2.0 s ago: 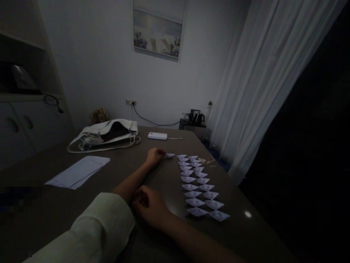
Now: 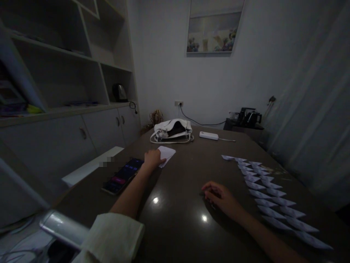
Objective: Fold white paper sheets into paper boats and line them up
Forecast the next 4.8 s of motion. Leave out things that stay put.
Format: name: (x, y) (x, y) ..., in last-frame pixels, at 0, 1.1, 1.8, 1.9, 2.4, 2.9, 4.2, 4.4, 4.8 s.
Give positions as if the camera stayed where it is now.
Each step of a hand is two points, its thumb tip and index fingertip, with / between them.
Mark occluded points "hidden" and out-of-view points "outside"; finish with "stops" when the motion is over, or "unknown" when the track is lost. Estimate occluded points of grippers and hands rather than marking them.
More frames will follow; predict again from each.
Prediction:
left hand: (165, 160)/(159, 155) (165, 155)/(158, 151) (167, 161)/(161, 157) (166, 161)/(161, 155) (165, 162)/(161, 154) (164, 162)/(161, 154) (165, 163)/(167, 144) stops

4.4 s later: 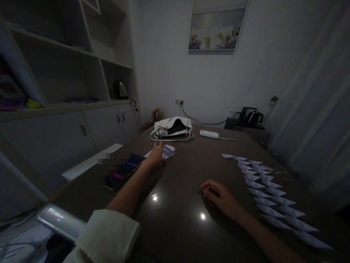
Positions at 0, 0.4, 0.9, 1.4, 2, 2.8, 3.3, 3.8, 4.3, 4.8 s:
white paper sheet: (167, 151) (167, 153) (168, 153) (167, 152) (167, 154) (192, 162) (203, 180) (203, 180) stops
left hand: (164, 161)/(165, 145) (164, 159)/(165, 143) (168, 160)/(165, 151) (167, 157)/(165, 149) (166, 152)/(164, 149) (188, 162)/(193, 159) (200, 178)/(205, 178) (204, 171)/(203, 172) (203, 174)/(203, 172) (203, 174)/(202, 172)
right hand: (204, 190)/(202, 190) (203, 190)/(202, 190) (203, 190)/(201, 190) (203, 190)/(202, 190) (203, 191)/(202, 190) (204, 186)/(203, 176) (208, 180)/(206, 175) (208, 181)/(209, 176) stops

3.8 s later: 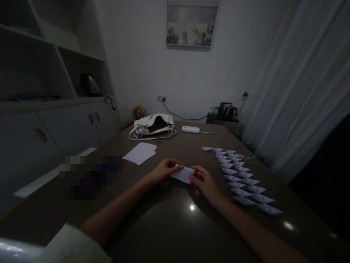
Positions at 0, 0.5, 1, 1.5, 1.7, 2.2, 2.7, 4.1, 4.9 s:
white paper sheet: (184, 175) (184, 172) (184, 172) (184, 172) (184, 171) (183, 171) (183, 173) (187, 184) (185, 177)
left hand: (183, 166)/(183, 168) (183, 170)/(183, 167) (183, 170)/(183, 167) (183, 169)/(183, 167) (182, 169)/(182, 167) (182, 169)/(182, 168) (182, 168)/(180, 170) (189, 176)/(187, 179) (183, 170)/(182, 173)
right hand: (188, 175)/(189, 170) (190, 171)/(189, 170) (189, 173)/(189, 171) (189, 175)/(189, 169) (189, 176)/(188, 169) (188, 177)/(188, 170) (189, 177)/(189, 170) (189, 176)/(190, 178) (194, 171)/(196, 175)

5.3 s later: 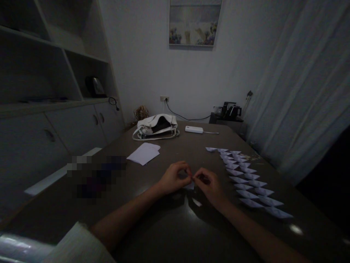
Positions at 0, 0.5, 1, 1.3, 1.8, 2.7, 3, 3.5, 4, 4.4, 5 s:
white paper sheet: (190, 183) (191, 179) (191, 178) (198, 175) (193, 182) (189, 169) (191, 176) (191, 183) (198, 174) (189, 173) (189, 179)
left hand: (191, 177)/(191, 178) (184, 171)/(185, 172) (184, 171)/(185, 171) (179, 160)/(178, 162) (190, 176)/(189, 176) (183, 163)/(181, 165) (185, 171)/(187, 170) (187, 177)/(187, 175) (183, 165)/(185, 164) (187, 164)/(184, 165) (191, 171)/(191, 173)
right hand: (193, 178)/(195, 181) (200, 174)/(202, 178) (201, 174)/(203, 179) (209, 170)/(210, 173) (200, 175)/(197, 170) (206, 165)/(203, 164) (197, 173)/(195, 175) (195, 177)/(196, 182) (206, 168)/(206, 173) (202, 172)/(194, 168) (195, 173)/(196, 177)

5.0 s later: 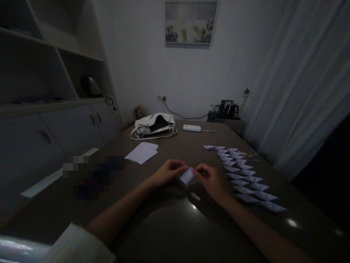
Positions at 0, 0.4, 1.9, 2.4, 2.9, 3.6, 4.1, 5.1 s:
left hand: (188, 168)/(188, 171) (190, 174)/(191, 173) (187, 166)/(186, 170) (187, 167)/(186, 171) (188, 166)/(186, 170) (187, 163)/(184, 167) (188, 175)/(187, 176) (190, 176)/(188, 180)
right hand: (192, 170)/(194, 175) (192, 171)/(196, 172) (194, 169)/(194, 175) (193, 170)/(193, 175) (191, 170)/(192, 177) (186, 175)/(186, 183) (196, 169)/(195, 171) (201, 170)/(200, 172)

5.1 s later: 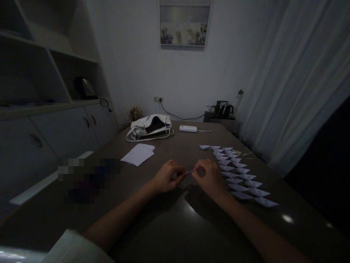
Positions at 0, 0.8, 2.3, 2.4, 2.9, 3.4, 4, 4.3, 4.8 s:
white paper sheet: (189, 172) (187, 169) (190, 172) (190, 172) (190, 170) (185, 166) (189, 172) (188, 168) (190, 167)
left hand: (187, 176)/(184, 180) (183, 174)/(180, 176) (187, 170)/(185, 171) (187, 169)/(185, 171) (186, 169)/(185, 171) (181, 164)/(179, 166) (187, 175)/(190, 165) (188, 176)/(190, 164) (186, 169)/(190, 163)
right hand: (197, 170)/(196, 172) (191, 169)/(190, 172) (196, 168)/(196, 169) (196, 168)/(196, 169) (197, 167)/(196, 168) (207, 159)/(206, 160) (194, 166)/(194, 170) (192, 166)/(191, 167) (192, 166)/(191, 161)

